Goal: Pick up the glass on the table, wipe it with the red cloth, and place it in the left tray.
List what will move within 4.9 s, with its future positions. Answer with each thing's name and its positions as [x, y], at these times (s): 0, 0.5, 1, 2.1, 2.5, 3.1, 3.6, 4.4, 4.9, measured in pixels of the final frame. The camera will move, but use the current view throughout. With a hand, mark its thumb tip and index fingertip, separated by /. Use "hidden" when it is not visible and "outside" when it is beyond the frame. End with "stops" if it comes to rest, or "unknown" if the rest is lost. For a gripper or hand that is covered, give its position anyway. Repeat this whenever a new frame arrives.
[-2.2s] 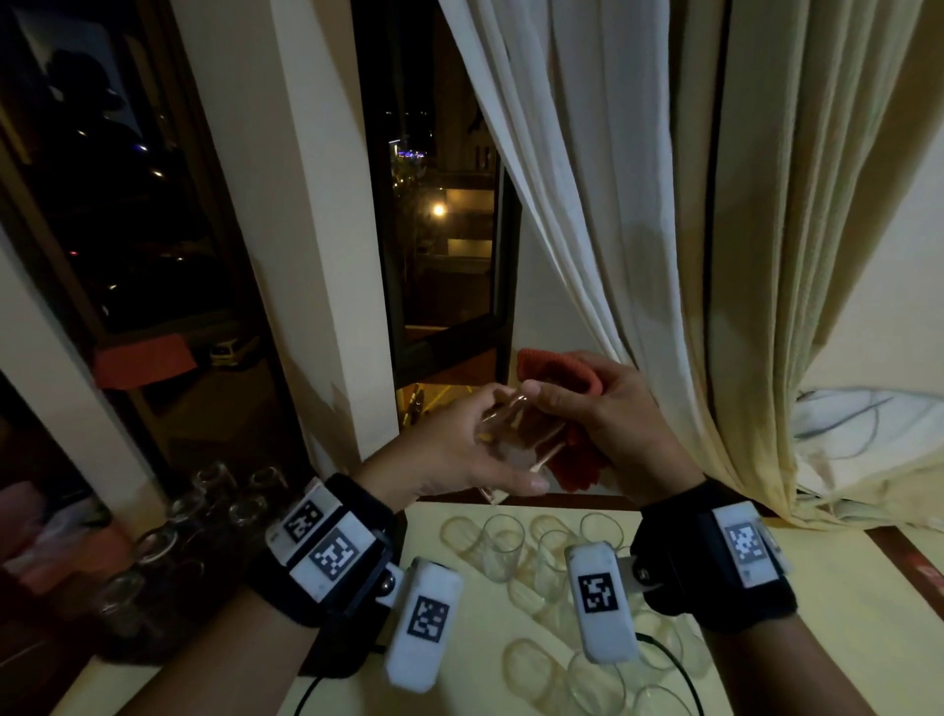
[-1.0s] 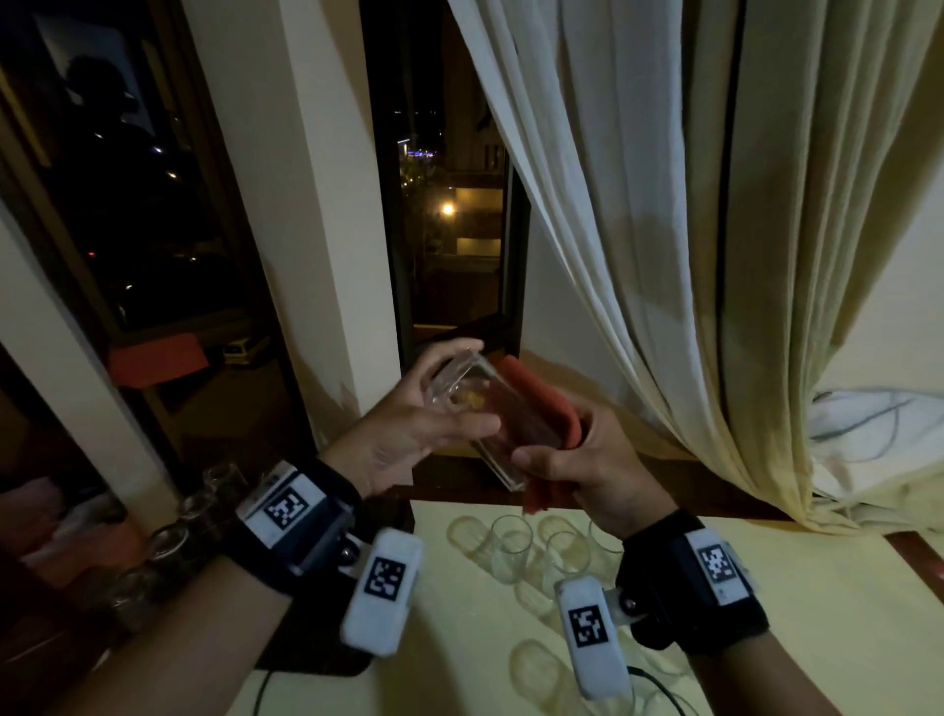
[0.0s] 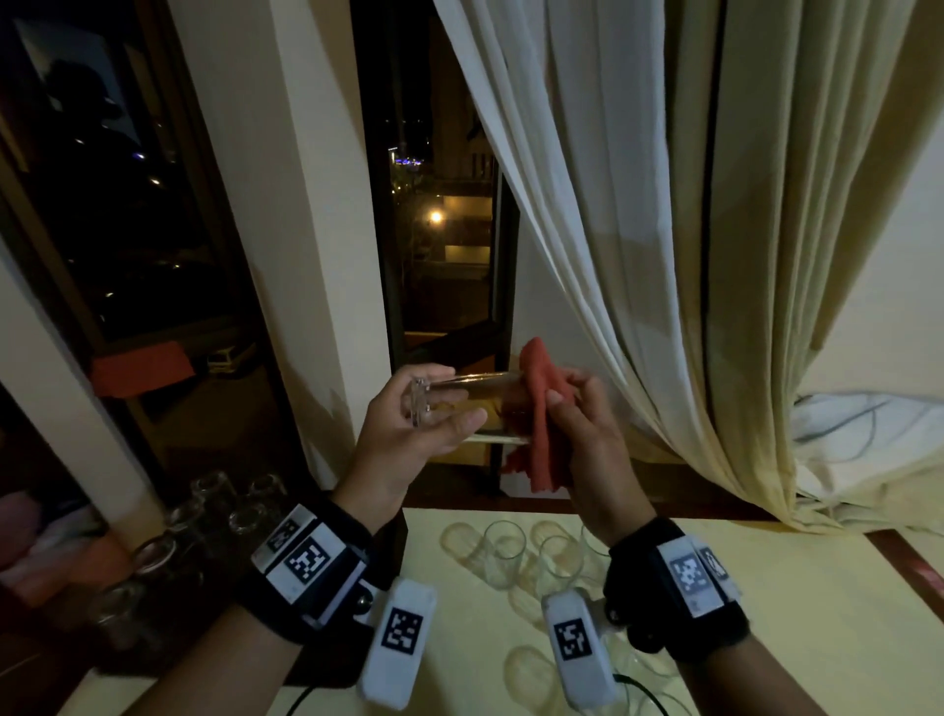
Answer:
clear drinking glass: [472, 409] [463, 414] [464, 404] [480, 407] [484, 414] [504, 437] [551, 457] [510, 444] [477, 418]
red cloth: [537, 413] [516, 441] [534, 414] [495, 408] [496, 414] [510, 439] [562, 454] [525, 443] [490, 424]
left hand: [477, 418]/[456, 375] [469, 429]/[449, 383] [471, 411]/[449, 372] [493, 437]/[461, 371] [488, 440]/[471, 375] [516, 490]/[503, 388] [563, 508]/[537, 397] [527, 496]/[501, 404] [490, 465]/[473, 379]
right hand: [548, 388]/[542, 373] [523, 436]/[496, 427] [535, 410]/[527, 386] [501, 439]/[493, 398] [518, 431]/[502, 392] [516, 455]/[515, 417] [581, 485]/[562, 433] [537, 476]/[523, 430] [492, 461]/[489, 421]

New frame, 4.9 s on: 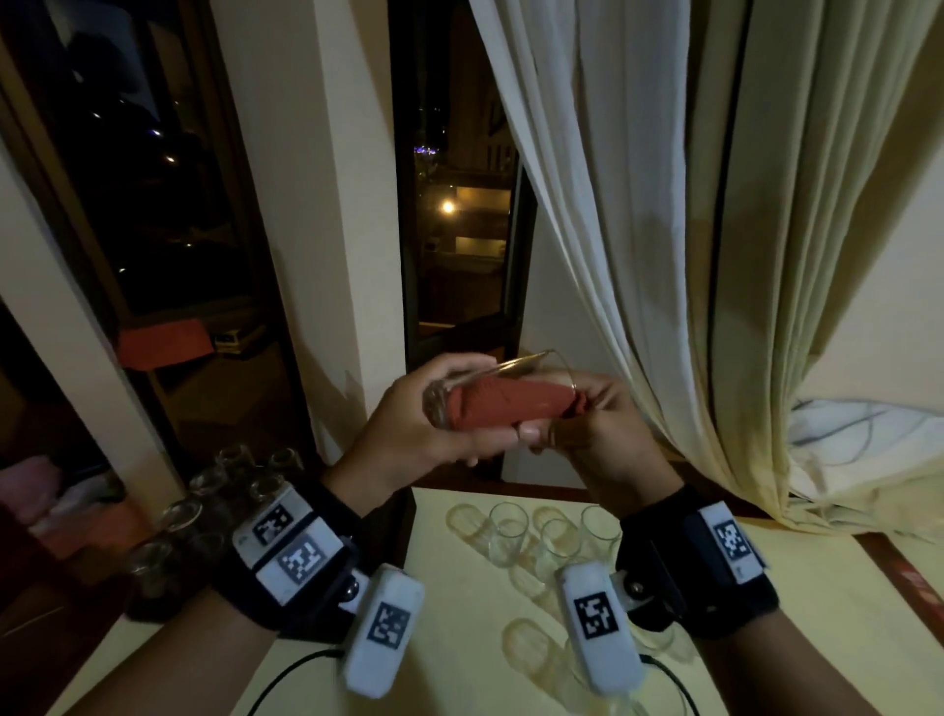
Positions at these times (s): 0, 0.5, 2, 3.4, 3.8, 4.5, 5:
clear drinking glass: [500, 396] [479, 399] [439, 407] [386, 446] [353, 443] [247, 583] [243, 536]
red cloth: [512, 402] [489, 404] [442, 413] [388, 453] [346, 441] [369, 543] [391, 533]
left hand: [511, 436]/[497, 362] [478, 436]/[476, 367] [428, 431]/[434, 367] [378, 470]/[375, 416] [345, 451]/[349, 419] [244, 597]/[222, 564] [245, 580]/[236, 550]
right hand: [512, 433]/[511, 399] [497, 443]/[493, 403] [441, 450]/[447, 416] [395, 489]/[395, 461] [340, 468]/[369, 446] [370, 538]/[387, 522] [403, 527]/[415, 524]

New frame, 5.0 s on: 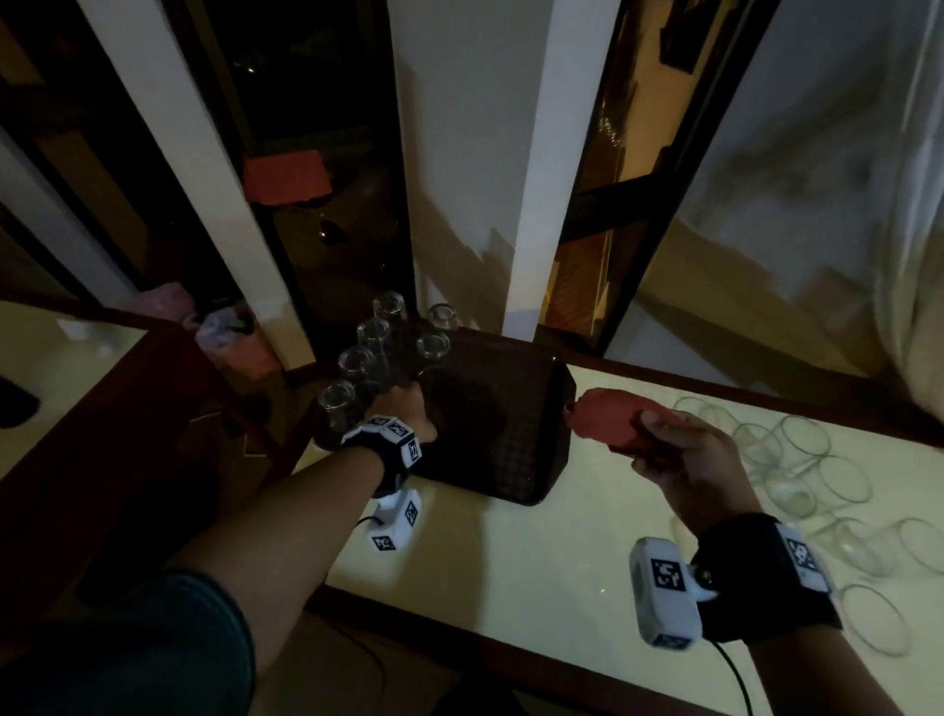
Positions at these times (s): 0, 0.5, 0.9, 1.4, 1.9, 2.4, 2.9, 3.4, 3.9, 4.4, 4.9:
red cloth: [619, 421] [631, 433] [626, 445] [677, 459] [732, 463] [885, 490] outside outside [885, 407] [866, 347] [854, 364]
clear drinking glass: hidden [797, 568] [797, 568] [797, 568] [797, 568] [797, 568] [800, 576] [779, 548] [772, 400] [772, 357] [809, 376]
left hand: [432, 434]/[416, 404] [428, 421]/[400, 377] [440, 413]/[403, 374] [440, 408]/[404, 362] [453, 408]/[408, 363] [698, 512]/[708, 490] [815, 615]/[786, 530] [804, 576]/[759, 509] [762, 354]/[761, 354] [767, 307]/[781, 319] [868, 358]/[792, 306]
right hand: [639, 418]/[647, 416] [656, 428]/[657, 426] [654, 444]/[650, 442] [713, 464]/[700, 452] [775, 468]/[755, 455] [921, 506]/[927, 503] outside outside outside/[917, 403] [901, 351]/[841, 360] [872, 353]/[852, 300]

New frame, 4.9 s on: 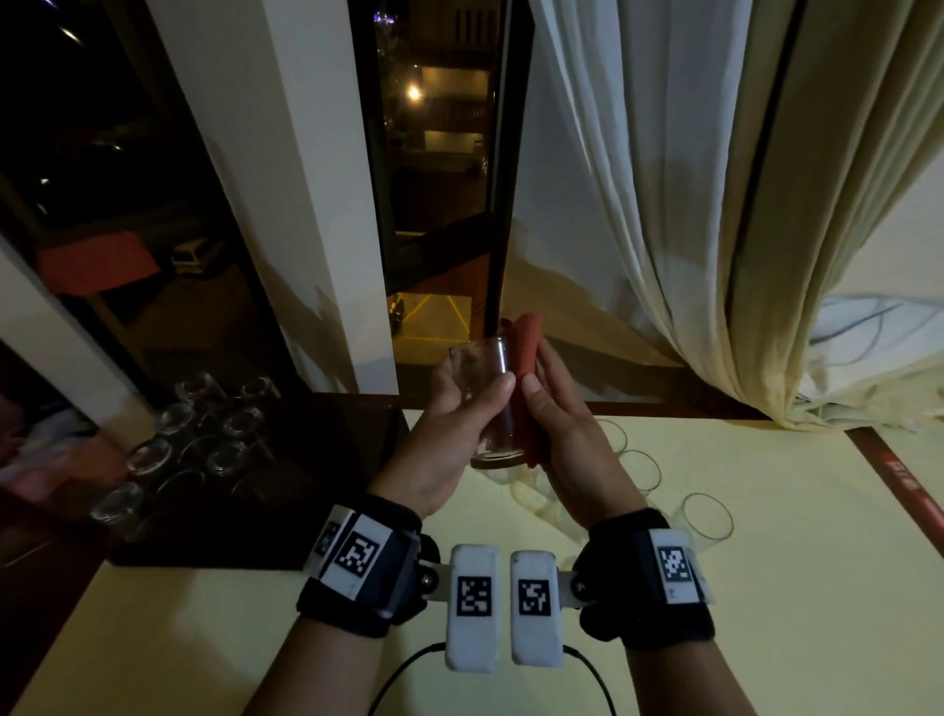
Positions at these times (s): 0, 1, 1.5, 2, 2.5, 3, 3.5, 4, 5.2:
red cloth: [525, 384] [549, 397] [550, 402] [536, 407] [539, 399] [527, 411] [535, 411] [545, 409] [533, 407]
clear drinking glass: [488, 403] [520, 406] [524, 409] [508, 410] [510, 412] [500, 414] [510, 414] [521, 409] [505, 408]
left hand: [511, 381]/[485, 338] [514, 377]/[515, 349] [517, 375]/[506, 347] [510, 365]/[491, 340] [521, 369]/[496, 342] [518, 378]/[480, 350] [498, 391]/[504, 372] [493, 393]/[508, 369] [495, 384]/[483, 368]
right hand: [524, 374]/[522, 327] [555, 376]/[548, 327] [560, 379]/[555, 328] [543, 384]/[541, 336] [546, 377]/[538, 328] [534, 388]/[518, 348] [537, 385]/[515, 351] [552, 382]/[527, 347] [537, 385]/[510, 353]

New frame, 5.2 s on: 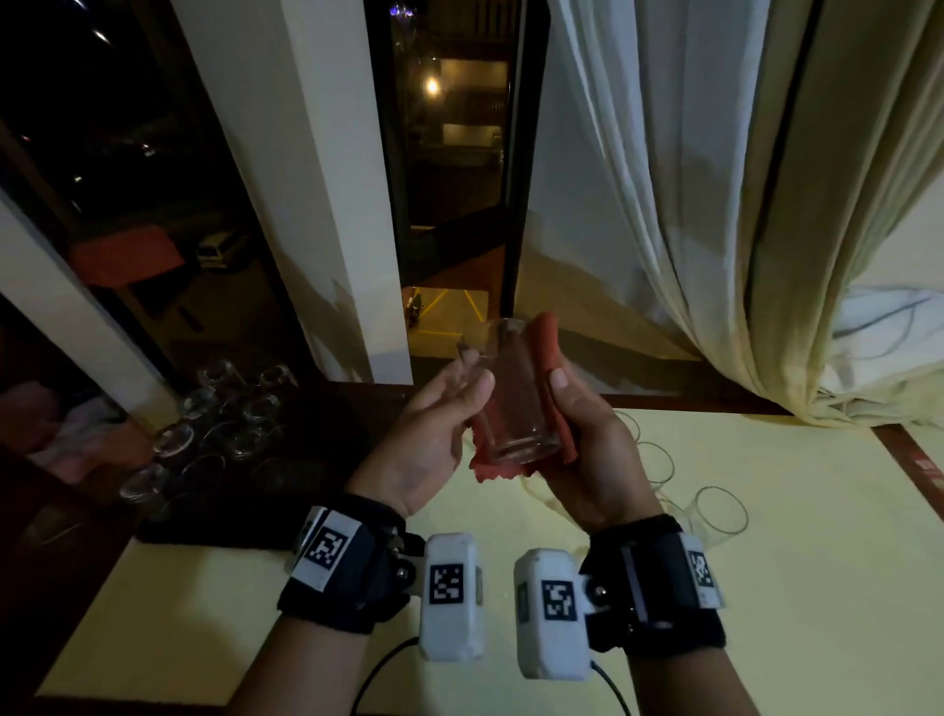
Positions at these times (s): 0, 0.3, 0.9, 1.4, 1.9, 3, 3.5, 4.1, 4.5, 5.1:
red cloth: [540, 393] [525, 406] [549, 391] [543, 378] [533, 381] [528, 384] [503, 423] [535, 407] [532, 427] [541, 425]
clear drinking glass: [512, 393] [496, 403] [510, 406] [495, 387] [500, 394] [484, 403] [475, 388] [486, 403] [487, 426] [473, 412]
left hand: [501, 368]/[491, 355] [502, 365]/[513, 366] [519, 439]/[496, 358] [516, 423]/[480, 352] [512, 435]/[490, 356] [506, 452]/[475, 389] [509, 401]/[505, 380] [497, 431]/[463, 358] [497, 461]/[465, 390] [492, 445]/[449, 384]
right hand: [543, 370]/[518, 339] [536, 375]/[497, 371] [572, 369]/[523, 367] [572, 362]/[530, 348] [569, 365]/[523, 356] [500, 392]/[508, 347] [523, 375]/[480, 371] [508, 435]/[502, 379] [506, 446]/[498, 401] [551, 407]/[536, 393]

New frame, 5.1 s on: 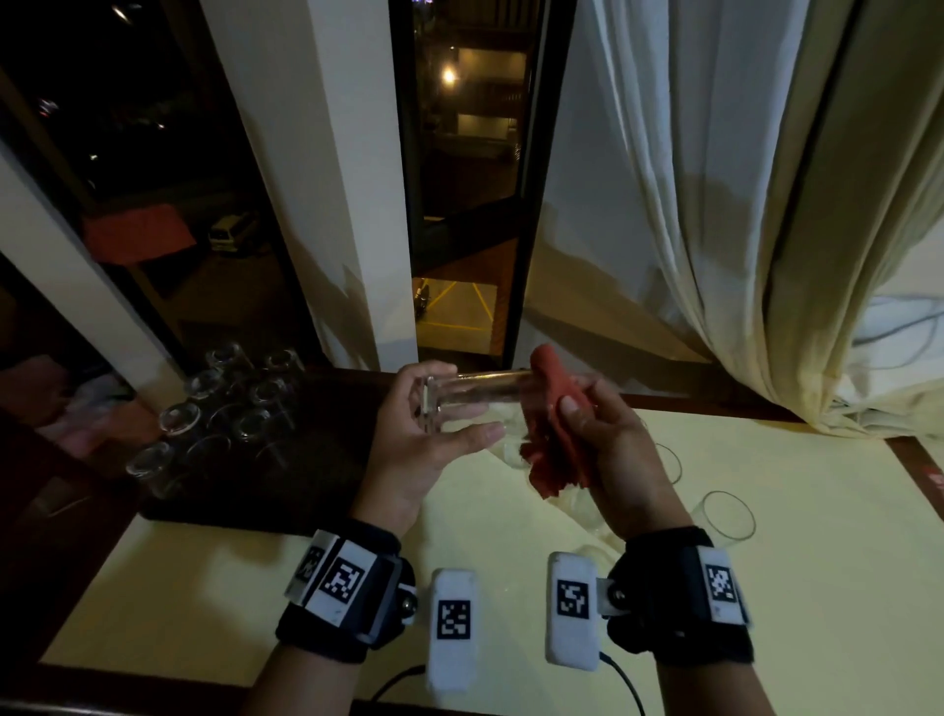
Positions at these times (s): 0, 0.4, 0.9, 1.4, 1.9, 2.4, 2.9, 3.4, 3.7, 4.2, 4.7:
red cloth: [552, 421] [538, 449] [514, 419] [502, 418] [496, 420] [493, 428] [494, 442] [477, 436] [478, 417] [478, 416] [486, 415]
clear drinking glass: [484, 404] [485, 420] [476, 412] [490, 417] [483, 421] [484, 427] [481, 441] [470, 436] [464, 407] stops
left hand: [502, 439]/[460, 374] [505, 459]/[469, 386] [490, 435]/[460, 377] [503, 447]/[473, 381] [493, 434]/[467, 390] [496, 456]/[470, 399] [490, 485]/[477, 407] [479, 480]/[468, 400] [460, 448]/[452, 391] [453, 429]/[447, 388] [468, 431]/[463, 392]
right hand: [563, 403]/[547, 388] [553, 471]/[506, 427] [533, 423]/[530, 399] [509, 461]/[500, 406] [502, 460]/[490, 408] [488, 462]/[484, 419] [501, 491]/[489, 435] [494, 445]/[484, 423] [489, 456]/[476, 415] [492, 453]/[479, 414] [496, 454]/[485, 414]

